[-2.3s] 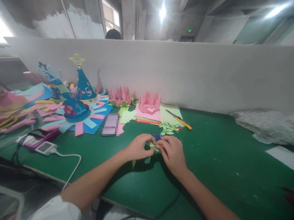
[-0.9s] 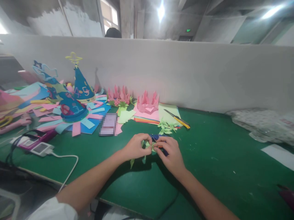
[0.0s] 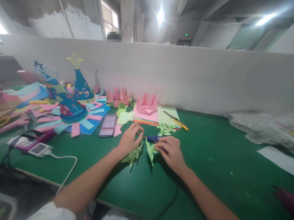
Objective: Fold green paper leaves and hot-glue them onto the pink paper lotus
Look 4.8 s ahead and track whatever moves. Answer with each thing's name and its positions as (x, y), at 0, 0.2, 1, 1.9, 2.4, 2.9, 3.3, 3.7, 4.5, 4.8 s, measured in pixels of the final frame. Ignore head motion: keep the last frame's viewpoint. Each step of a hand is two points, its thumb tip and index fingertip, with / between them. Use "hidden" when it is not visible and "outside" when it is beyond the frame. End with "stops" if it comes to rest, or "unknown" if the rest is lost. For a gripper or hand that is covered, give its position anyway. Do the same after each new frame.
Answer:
blue hot glue gun: (157, 141) (157, 141) (165, 133) (169, 131) (169, 132) (169, 131) (169, 132) (166, 134) (162, 137) (163, 137)
folded green paper leaf: (151, 150) (163, 131) (165, 127) stops
folded green paper leaf: (136, 152) (136, 152) (136, 152) (139, 152) (144, 146) (147, 142) (144, 133) (141, 131) stops
left hand: (141, 133)/(143, 132) (140, 134)/(142, 134) (135, 136)/(137, 136) (143, 158)/(139, 149) (146, 149)/(144, 142) (149, 142)/(148, 139) (145, 137)/(146, 129) (141, 135)/(143, 128) stops
right hand: (158, 146)/(157, 148) (170, 136)/(168, 134) (164, 142)/(170, 138) (165, 137)/(167, 138) (164, 137)/(165, 142) (163, 137)/(165, 144) (164, 137)/(165, 145) (161, 141)/(162, 142) (159, 145)/(159, 145) (159, 144)/(160, 144)

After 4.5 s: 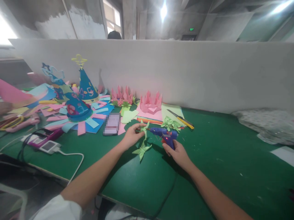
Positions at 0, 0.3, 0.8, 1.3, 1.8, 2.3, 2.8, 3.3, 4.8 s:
blue hot glue gun: (167, 136) (168, 135) (168, 135) (169, 136) (168, 138) (171, 133) (166, 138) (159, 136) (159, 136)
folded green paper leaf: (145, 129) (145, 129) (145, 129) (145, 128) (145, 128) (148, 128) (153, 136) (154, 142) (154, 144)
left hand: (145, 133)/(146, 126) (145, 133)/(147, 126) (145, 133)/(146, 127) (145, 132)/(146, 126) (145, 132)/(145, 126) (148, 132)/(147, 126) (153, 140)/(153, 133) (155, 145)/(158, 140) (158, 149)/(160, 143)
right hand: (163, 143)/(163, 143) (163, 142)/(164, 143) (163, 143)/(165, 145) (164, 143)/(165, 145) (164, 143)/(166, 140) (170, 137)/(171, 139) (165, 142)/(173, 144) (158, 151)/(161, 137) (161, 145)/(160, 146)

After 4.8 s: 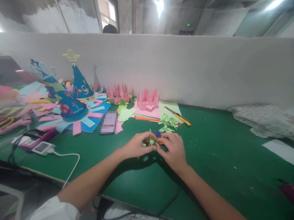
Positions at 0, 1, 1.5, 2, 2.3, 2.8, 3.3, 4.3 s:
folded green paper leaf: (151, 142) (150, 143) (150, 144) (150, 144) (150, 141) (151, 141) (152, 143) (164, 127)
folded green paper leaf: (139, 156) (139, 156) (139, 156) (139, 156) (139, 156) (139, 156) (139, 156) (141, 142)
left hand: (155, 147)/(157, 140) (153, 146)/(155, 142) (154, 146)/(151, 143) (155, 145)/(151, 141) (153, 141)/(151, 138) (152, 141)/(150, 138) (143, 126)/(144, 130) (145, 136)/(142, 138)
right hand: (158, 142)/(158, 143) (158, 142)/(156, 142) (156, 141)/(154, 142) (156, 138)/(154, 139) (155, 135)/(155, 137) (156, 136)/(155, 137) (157, 135)/(156, 138) (163, 147)/(171, 147)

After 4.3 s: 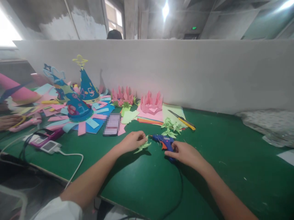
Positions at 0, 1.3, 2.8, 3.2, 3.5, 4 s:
blue hot glue gun: (166, 143) (166, 143) (165, 143) (175, 126) (172, 129) (171, 133)
folded green paper leaf: (144, 145) (153, 141) (149, 130) (142, 123) (144, 126) (146, 128)
left hand: (148, 140)/(145, 142) (156, 144)/(155, 138) (150, 133)/(147, 132) (144, 126)/(141, 121) (146, 128)/(144, 123) (149, 130)/(146, 125)
right hand: (165, 152)/(175, 152) (156, 146)/(156, 144) (167, 150)/(172, 153) (172, 136)/(172, 137) (168, 137)/(170, 140) (167, 139)/(168, 145)

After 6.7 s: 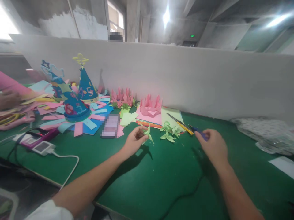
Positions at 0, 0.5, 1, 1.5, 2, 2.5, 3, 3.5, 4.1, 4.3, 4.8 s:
folded green paper leaf: (148, 133) (148, 133) (148, 134) (149, 137) (160, 132) (161, 131) (158, 134) (157, 130) (148, 131) (148, 131) (153, 130)
left hand: (149, 136)/(147, 130) (150, 139)/(149, 130) (150, 139)/(150, 132) (150, 137)/(149, 130) (148, 143)/(153, 140) (151, 143)/(150, 142) (141, 130)/(143, 128) (143, 129)/(145, 126) (146, 127)/(147, 127) stops
right hand: (194, 132)/(199, 133) (153, 139)/(152, 134) (154, 138)/(153, 137) (153, 136)/(154, 139) (164, 128)/(164, 130) (164, 127)/(165, 129) (162, 131)/(161, 133) (161, 126)/(160, 128) (156, 134)/(149, 131) (154, 133)/(151, 130) (159, 133)/(156, 127)

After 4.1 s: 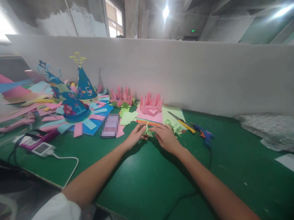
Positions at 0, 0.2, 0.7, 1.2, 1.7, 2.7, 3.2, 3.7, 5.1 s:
folded green paper leaf: (148, 131) (148, 130) (153, 129) (164, 129) (152, 133) (137, 120) (142, 123) stops
left hand: (146, 127)/(147, 126) (148, 128)/(146, 126) (148, 128)/(147, 128) (146, 129)/(145, 128) (151, 131)/(148, 131) (135, 120)/(131, 119) (140, 122)/(135, 122) stops
right hand: (156, 134)/(150, 131) (154, 132)/(152, 130) (159, 132)/(157, 126) (169, 129)/(161, 125) (159, 125)/(158, 115) (153, 140)/(152, 144) (160, 139)/(158, 142) (155, 147)/(155, 151) (152, 152)/(152, 156)

